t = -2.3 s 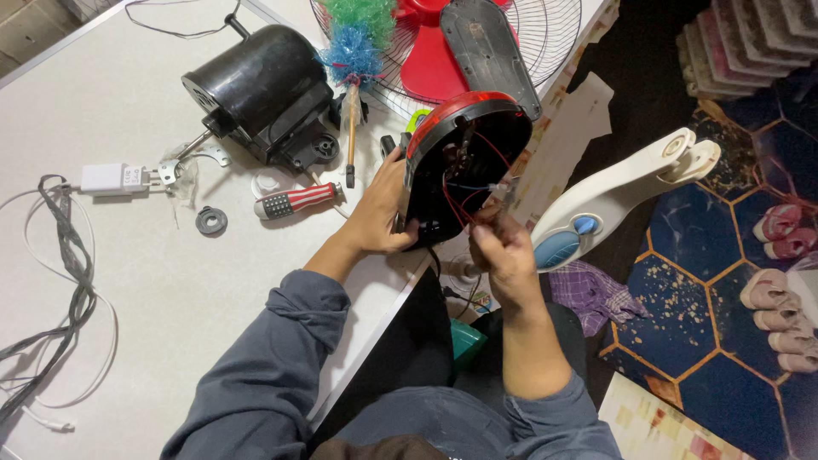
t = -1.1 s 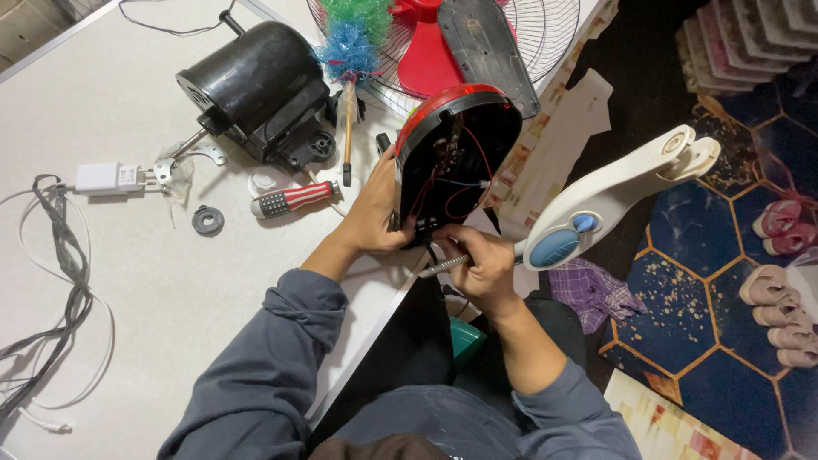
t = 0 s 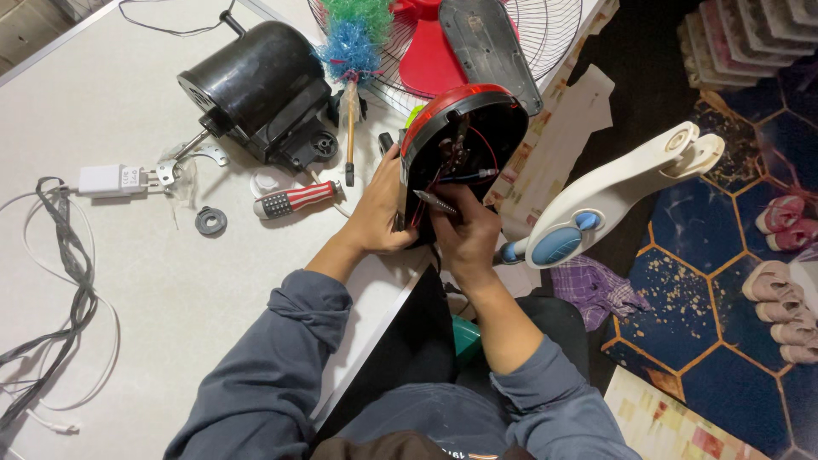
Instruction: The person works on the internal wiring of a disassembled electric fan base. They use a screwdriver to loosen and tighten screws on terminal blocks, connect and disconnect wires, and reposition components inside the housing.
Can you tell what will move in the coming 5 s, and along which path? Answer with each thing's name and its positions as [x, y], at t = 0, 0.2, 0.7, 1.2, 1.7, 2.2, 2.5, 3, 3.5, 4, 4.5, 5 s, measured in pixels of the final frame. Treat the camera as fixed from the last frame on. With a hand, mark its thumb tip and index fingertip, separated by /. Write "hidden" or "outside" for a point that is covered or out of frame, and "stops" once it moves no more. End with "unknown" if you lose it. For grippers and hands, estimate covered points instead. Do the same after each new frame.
black and red fan base housing: [460, 153] [462, 155] [440, 158] [450, 143] [444, 142] [441, 139] [440, 137] [438, 135] [436, 130] [441, 134] [457, 145] [445, 138]
thin metal screwdriver shaft: [437, 203] [454, 211] [498, 213] [560, 210] [562, 237] [524, 225] [515, 232] [508, 239] [454, 230] [450, 203] [479, 207] [497, 219]
left hand: [417, 227]/[421, 154] [414, 230]/[421, 154] [403, 214]/[411, 155] [412, 196]/[421, 167] [408, 190]/[420, 168] [408, 191]/[420, 171] [406, 188]/[419, 173] [406, 186]/[418, 171] [408, 186]/[418, 167] [412, 188]/[421, 159] [420, 203]/[427, 175] [416, 192]/[424, 160]
right hand: [434, 200]/[437, 188] [442, 206]/[445, 195] [488, 233]/[485, 200] [545, 217]/[530, 200] [545, 234]/[532, 215] [523, 244]/[529, 223] [519, 250]/[526, 220] [513, 256]/[515, 224] [462, 256]/[456, 224] [455, 225]/[454, 195] [485, 236]/[488, 205] [498, 253]/[500, 219]

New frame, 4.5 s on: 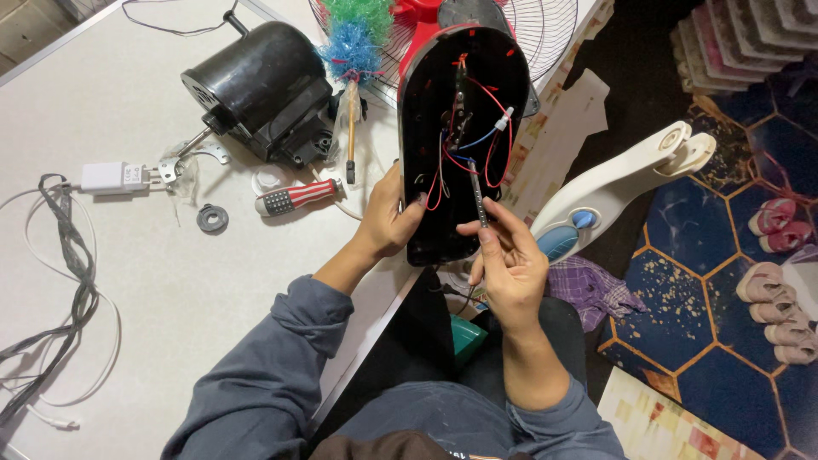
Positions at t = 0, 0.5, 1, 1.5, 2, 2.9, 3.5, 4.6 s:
black and red fan base housing: [458, 143] [446, 136] [447, 140] [456, 142] [460, 147] [457, 145] [463, 155] [480, 175]
thin metal screwdriver shaft: [479, 204] [497, 217] [433, 225] [464, 193] [484, 206] [473, 221] [553, 198] [523, 198]
left hand: [420, 201]/[428, 173] [417, 189]/[425, 158] [418, 193]/[424, 162] [429, 201]/[431, 166] [429, 209]/[431, 168] [428, 207]/[427, 172] [428, 216]/[427, 167] [441, 233]/[437, 178]
right hand: [485, 234]/[488, 203] [498, 250]/[501, 217] [471, 258]/[449, 224] [441, 220]/[441, 196] [461, 210]/[461, 198] [456, 225]/[454, 214] [544, 224]/[542, 192] [540, 225]/[536, 198]

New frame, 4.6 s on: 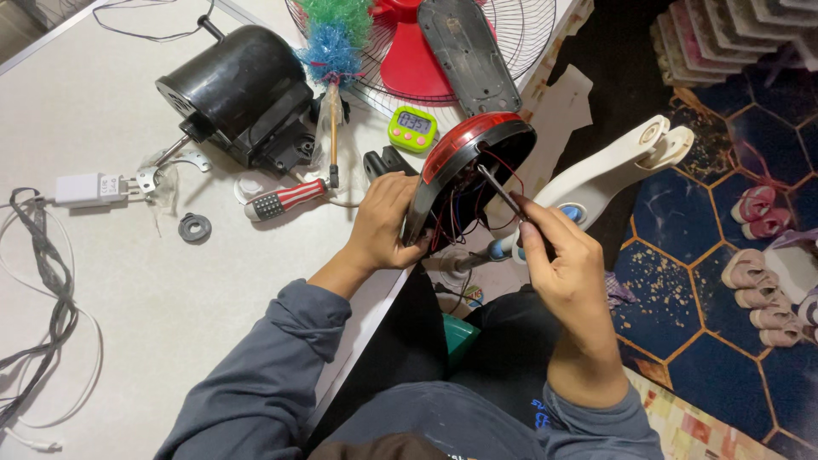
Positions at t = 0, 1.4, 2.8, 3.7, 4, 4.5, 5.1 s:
black and red fan base housing: [465, 176] [463, 177] [459, 172] [442, 156] [430, 156] [428, 155] [423, 152]
thin metal screwdriver shaft: [507, 198] [499, 206] [503, 177] [480, 145] [471, 147] [465, 150] [461, 145]
left hand: [429, 235]/[423, 181] [427, 236]/[419, 183] [429, 233]/[419, 176] [424, 213]/[409, 166] [416, 213]/[404, 163] stops
right hand: [526, 224]/[520, 198] [525, 224]/[490, 229] [522, 199]/[516, 200] [517, 163]/[514, 144] [500, 171]/[506, 145] [489, 184]/[493, 160] [488, 174]/[480, 152]

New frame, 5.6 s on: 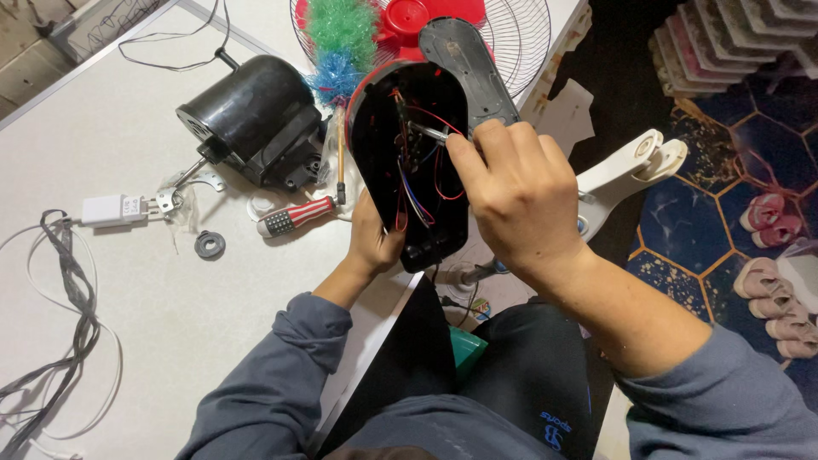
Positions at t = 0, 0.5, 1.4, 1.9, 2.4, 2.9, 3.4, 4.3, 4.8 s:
black and red fan base housing: [412, 160] [401, 150] [414, 164] [401, 183] [380, 185] [392, 174] [408, 159] [415, 162] [438, 175]
thin metal screwdriver shaft: [432, 133] [496, 165] hidden hidden hidden hidden hidden hidden [483, 221]
small circuit strip with red wires: [401, 118] [401, 118] [401, 118] [386, 133] [358, 144] [332, 151] [325, 159] [391, 160] [435, 198]
left hand: [404, 214]/[405, 182] [388, 199]/[401, 176] [344, 158]/[337, 139] [385, 151]/[384, 144] [365, 161]/[349, 155] [332, 170]/[323, 162] [329, 169]/[315, 160] [382, 179]/[381, 158] [414, 216]/[407, 204]
right hand: [471, 158]/[459, 134] [480, 186]/[488, 162] [439, 227]/[440, 208] [426, 240]/[430, 222] [417, 238]/[420, 219] [429, 229]/[432, 216] [440, 221]/[440, 205] [439, 226]/[444, 208] [449, 223]/[458, 194]

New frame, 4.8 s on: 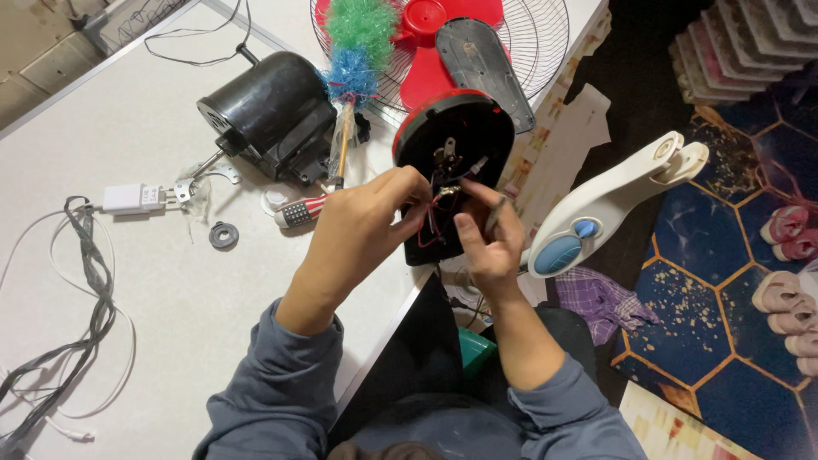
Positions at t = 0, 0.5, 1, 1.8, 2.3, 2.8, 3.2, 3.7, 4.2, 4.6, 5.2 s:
black and red fan base housing: [450, 166] [453, 146] stops
thin metal screwdriver shaft: [493, 217] [464, 220] [458, 217] [479, 207] [488, 213] [486, 218] [473, 236] [499, 189] [504, 185] [513, 192] [514, 197]
small circuit strip with red wires: [446, 192] [452, 208] [448, 202] [453, 197] [459, 194] [462, 196] [459, 199] [461, 186] [454, 190] [465, 182] [467, 190]
left hand: [424, 209]/[418, 196] [434, 212]/[429, 192] [430, 214]/[422, 192] [431, 207]/[427, 190] [436, 204]/[429, 193] [441, 208]/[434, 193] [447, 209]/[434, 194] [450, 203]/[441, 194] [445, 195]/[447, 188] [452, 192]/[456, 184] [448, 191]/[452, 183]
right hand: [460, 218]/[469, 189] [453, 207]/[446, 193] [447, 203]/[442, 189] [449, 203]/[444, 190] [455, 199]/[452, 183] [455, 204]/[455, 181] [461, 201]/[460, 186] [464, 191]/[463, 186] [459, 193]/[460, 183] [468, 194]/[470, 194] [475, 198]/[476, 192]

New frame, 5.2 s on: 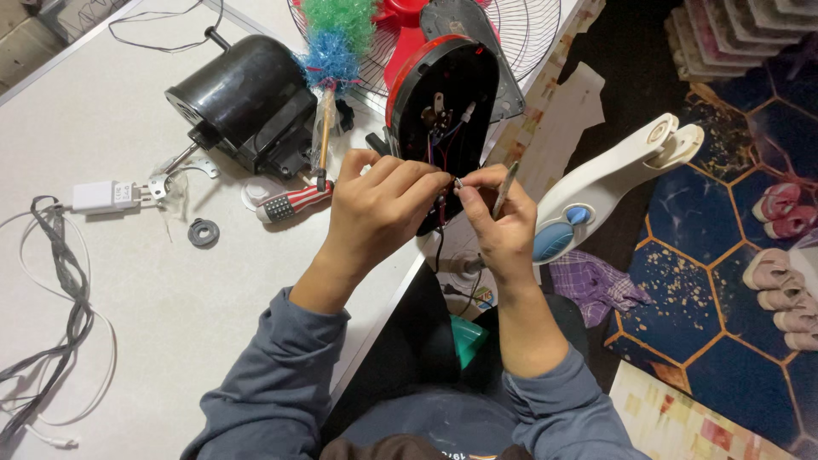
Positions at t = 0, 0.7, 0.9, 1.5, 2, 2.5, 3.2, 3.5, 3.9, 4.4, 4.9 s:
black and red fan base housing: [441, 125] [441, 125] [441, 125] [415, 140] [410, 152] [421, 147] [438, 140] [451, 153] [466, 154] [472, 158] [485, 165]
thin metal screwdriver shaft: [505, 190] [467, 189] [465, 191] hidden hidden hidden hidden hidden [510, 212] [484, 238] [552, 239]
small circuit strip with red wires: [456, 184] [433, 199] [430, 200] [432, 246] [432, 246] [432, 246] [432, 246] [432, 246] [432, 246] hidden hidden
left hand: [437, 185]/[441, 177] [418, 195]/[426, 192] [423, 202]/[423, 195] [403, 205]/[401, 199] [162, 191]/[156, 188] [243, 181]/[237, 164] [427, 228]/[413, 168] [432, 239]/[417, 173] [432, 243]/[421, 175] [429, 242]/[416, 170] [433, 244]/[420, 180]
right hand: [466, 191]/[466, 186] [441, 199]/[440, 194] [438, 200]/[438, 195] [453, 175]/[459, 165] [457, 184]/[462, 182] [459, 182]/[467, 179] [467, 197]/[473, 184] [469, 200]/[477, 191] [490, 198]/[496, 178] [472, 234]/[477, 223] [528, 229]/[533, 221]

